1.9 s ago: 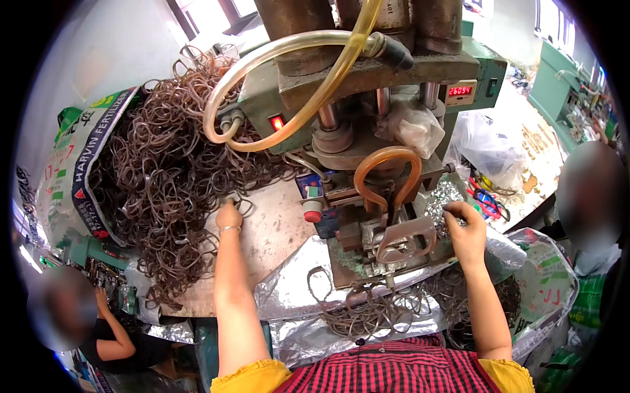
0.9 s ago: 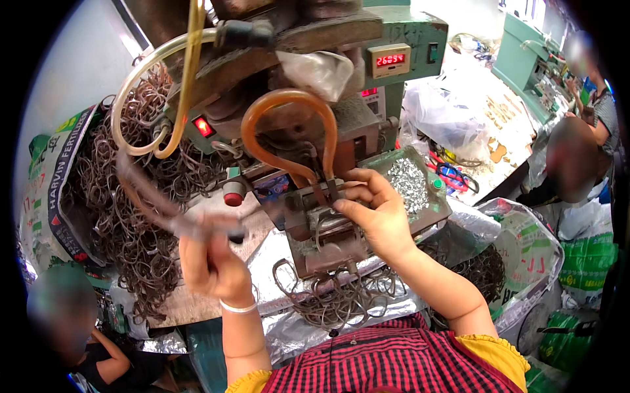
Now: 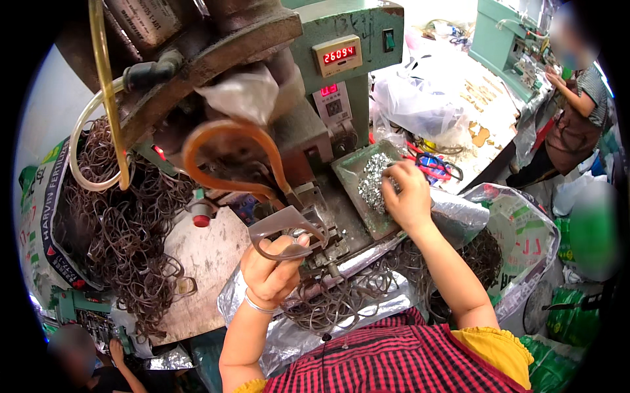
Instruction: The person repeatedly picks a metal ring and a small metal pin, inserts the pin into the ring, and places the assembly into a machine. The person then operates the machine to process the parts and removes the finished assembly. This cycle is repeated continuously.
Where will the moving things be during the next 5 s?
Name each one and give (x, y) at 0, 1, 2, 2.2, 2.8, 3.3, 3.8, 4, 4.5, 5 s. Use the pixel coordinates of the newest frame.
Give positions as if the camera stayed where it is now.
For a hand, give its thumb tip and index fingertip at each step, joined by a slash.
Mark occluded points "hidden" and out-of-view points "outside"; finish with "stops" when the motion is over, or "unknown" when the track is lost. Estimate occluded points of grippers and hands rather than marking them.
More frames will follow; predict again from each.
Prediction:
brown plastic eyeglass frame: (287, 234) (302, 242) (302, 242) hidden hidden hidden hidden hidden hidden hidden
tangled pile of brown eyeglass frames: (123, 226) (123, 226) (123, 226) (123, 226) (123, 226) (106, 243) (128, 229) (142, 199) (131, 207) (123, 235)
left hand: (291, 247)/(300, 247) (257, 237)/(239, 227) (194, 230)/(193, 212) (247, 271)/(248, 266) (133, 323)/(131, 323) (121, 296)/(128, 283) (136, 275)/(138, 268) (142, 231)/(135, 226) (150, 187)/(144, 182) (117, 290)/(110, 289)
right hand: (384, 180)/(386, 175) (393, 184)/(393, 178) (309, 209)/(310, 179) (318, 231)/(315, 190) (171, 247)/(173, 233) (126, 214)/(132, 201) (134, 167)/(139, 167) (138, 120)/(147, 116) (171, 290)/(163, 286) (132, 259)/(128, 249)

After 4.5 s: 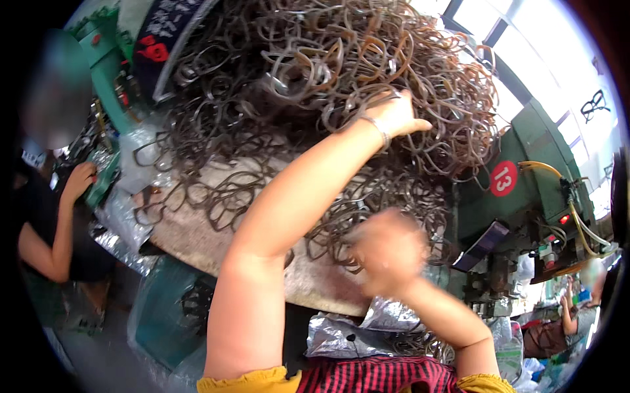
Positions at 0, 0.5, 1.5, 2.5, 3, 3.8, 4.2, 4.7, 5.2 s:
tangled pile of brown eyeglass frames: (340, 88) (349, 110) (344, 116) (341, 106) (477, 176) stops
brown plastic eyeglass frame: (159, 204) (159, 204) (159, 204) (237, 222) (255, 218) (297, 215) (531, 294) (537, 295) (533, 299)
left hand: (427, 127)/(399, 102) (271, 150)/(248, 129) (236, 189)/(216, 176) (282, 219)/(278, 213) (263, 216)/(264, 218) (302, 247)/(293, 219) (500, 310)/(510, 305) (502, 299)/(513, 303) (493, 308)/(502, 307)
right hand: (371, 246)/(365, 232) (275, 127)/(276, 109) (465, 68)/(472, 58) (447, 107)/(444, 96) (358, 272)/(354, 266) (497, 324)/(503, 317) (495, 299)/(500, 299) (504, 299)/(505, 298) (514, 287)/(513, 283)

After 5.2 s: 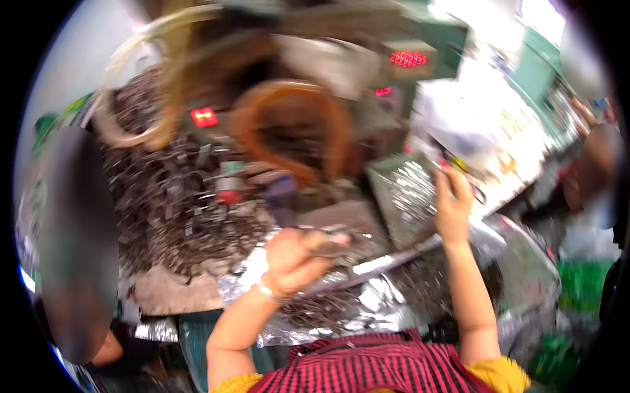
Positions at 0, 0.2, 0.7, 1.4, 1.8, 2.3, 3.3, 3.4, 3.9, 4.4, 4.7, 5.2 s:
brown plastic eyeglass frame: (340, 231) (383, 220) (359, 223) (359, 223) (359, 223) hidden hidden hidden hidden hidden hidden hidden
brown plastic eyeglass frame: hidden hidden hidden hidden (247, 252) (183, 208) (292, 224) (330, 210) (346, 228) (350, 227) (354, 226) (360, 224)
left hand: (334, 254)/(336, 251) (359, 245)/(360, 242) (277, 349)/(275, 327) (264, 252)/(253, 255) (254, 267)/(245, 255) (185, 220)/(180, 203) (300, 252)/(309, 247) (317, 244)/(331, 237) (329, 240)/(342, 243) (329, 239)/(346, 241) (321, 255)/(335, 248) (244, 207)/(251, 198)
right hand: (438, 181)/(437, 176) (447, 193)/(445, 194) (446, 199)/(443, 196) (415, 204)/(414, 197) (363, 202)/(366, 179) (371, 235)/(364, 195) (446, 225)/(456, 217) (438, 225)/(450, 215) (427, 189)/(431, 188) (434, 187)/(437, 185) (405, 185)/(404, 175) (409, 189)/(409, 180)

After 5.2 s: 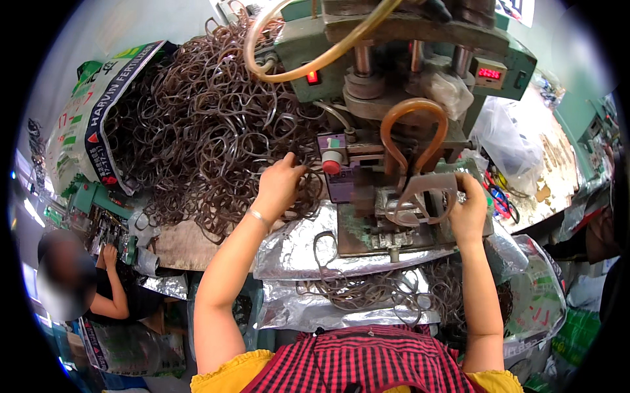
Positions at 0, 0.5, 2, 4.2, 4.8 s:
brown plastic eyeglass frame: hidden (255, 188) (384, 180) (397, 207) hidden
brown plastic eyeglass frame: hidden hidden hidden (291, 194) (242, 128)
left hand: (292, 181)/(299, 173) (231, 170)/(256, 177) (380, 208)/(398, 208) (285, 185)/(289, 179) (236, 130)/(244, 109)
right hand: (451, 188)/(452, 180) (479, 242)/(480, 234) (463, 194)/(469, 191) (413, 191)/(419, 173) (400, 194)/(413, 169)

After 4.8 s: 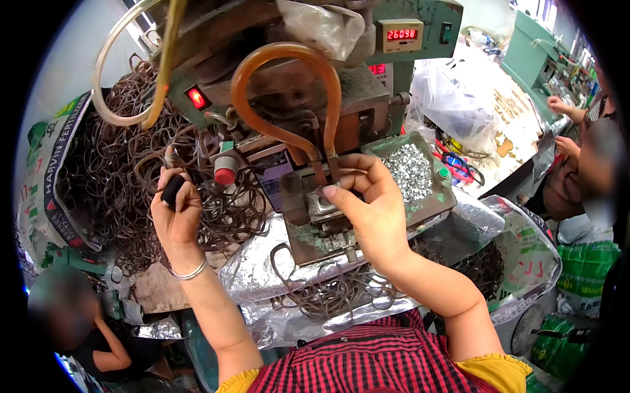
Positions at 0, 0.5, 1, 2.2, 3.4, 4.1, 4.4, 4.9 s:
brown plastic eyeglass frame: (171, 163) (171, 151) (186, 183) (317, 185) (338, 204) (338, 204) (338, 204) hidden
brown plastic eyeglass frame: hidden hidden hidden hidden hidden hidden (215, 205) (190, 177)
left hand: (162, 168)/(165, 145) (172, 174)/(180, 158) (176, 173)/(180, 164) (309, 229)/(326, 217) (275, 202)/(232, 185) (228, 221)/(220, 231) (217, 210)/(212, 210) (221, 201)/(208, 186)
right hand: (330, 194)/(341, 163) (405, 188)/(403, 181) (373, 181)/(366, 166) (387, 167)/(390, 157) (416, 178)/(416, 175) (412, 192)/(408, 184) (352, 183)/(353, 162) (338, 196)/(343, 161)

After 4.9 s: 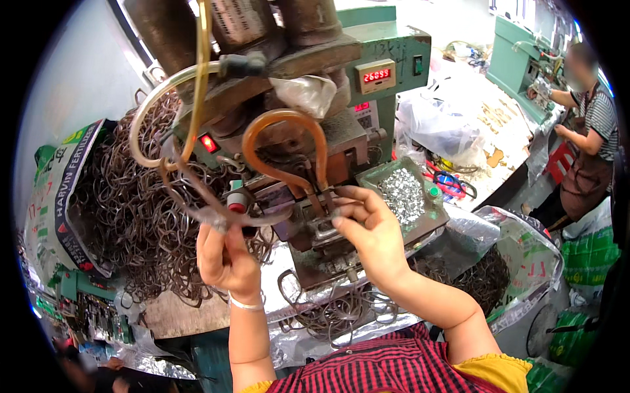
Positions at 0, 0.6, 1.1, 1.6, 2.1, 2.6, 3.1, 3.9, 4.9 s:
brown plastic eyeglass frame: (215, 206) (332, 213) (336, 226) (331, 234) (331, 234) (331, 234) hidden hidden hidden
brown plastic eyeglass frame: hidden hidden hidden hidden hidden (201, 245) (306, 212) hidden (363, 226)
left hand: (233, 228)/(223, 215) (316, 245)/(329, 240) (321, 257)/(325, 248) (240, 228)/(246, 221) (166, 196)/(173, 195) (216, 249)/(206, 234) (308, 251)/(318, 236) (325, 252)/(333, 247) (218, 216)/(225, 221)
right hand: (336, 221)/(340, 189) (402, 194)/(406, 189) (409, 193)/(409, 186) (387, 195)/(386, 190) (395, 222)/(393, 212) (339, 212)/(343, 184) (401, 209)/(405, 195) (414, 189)/(415, 185) (432, 221)/(430, 215)

